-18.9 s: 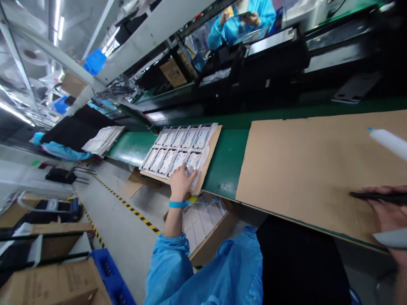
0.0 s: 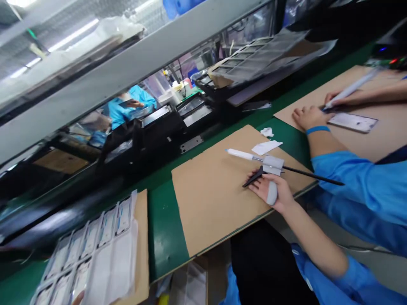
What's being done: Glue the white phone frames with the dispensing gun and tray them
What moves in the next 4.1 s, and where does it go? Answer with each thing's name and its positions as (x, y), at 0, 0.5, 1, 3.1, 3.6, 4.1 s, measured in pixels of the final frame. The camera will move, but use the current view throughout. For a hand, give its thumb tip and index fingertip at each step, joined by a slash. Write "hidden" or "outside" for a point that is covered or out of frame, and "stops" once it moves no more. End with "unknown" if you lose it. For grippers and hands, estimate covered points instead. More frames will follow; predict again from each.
dispensing gun with white glue syringe: (268, 164) (269, 164) (267, 167) (260, 225) hidden hidden
white phone frame: (81, 280) (130, 250) (164, 229) (240, 209) (243, 212) (243, 212)
right hand: (261, 177)/(255, 172) (261, 177)/(254, 172) (258, 183)/(247, 174) (320, 257)/(302, 242) unknown

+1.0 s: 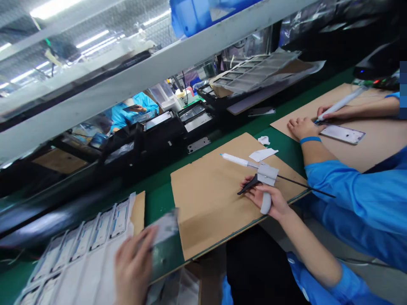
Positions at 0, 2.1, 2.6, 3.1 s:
dispensing gun with white glue syringe: (263, 173) (256, 230) hidden hidden
white phone frame: (162, 230) (237, 213) (240, 216) (239, 216)
left hand: (158, 241)/(172, 222) (235, 238)/(240, 229) (246, 244)/(250, 241) (246, 244)/(250, 240)
right hand: (255, 187)/(244, 179) (312, 261)/(296, 248) unknown

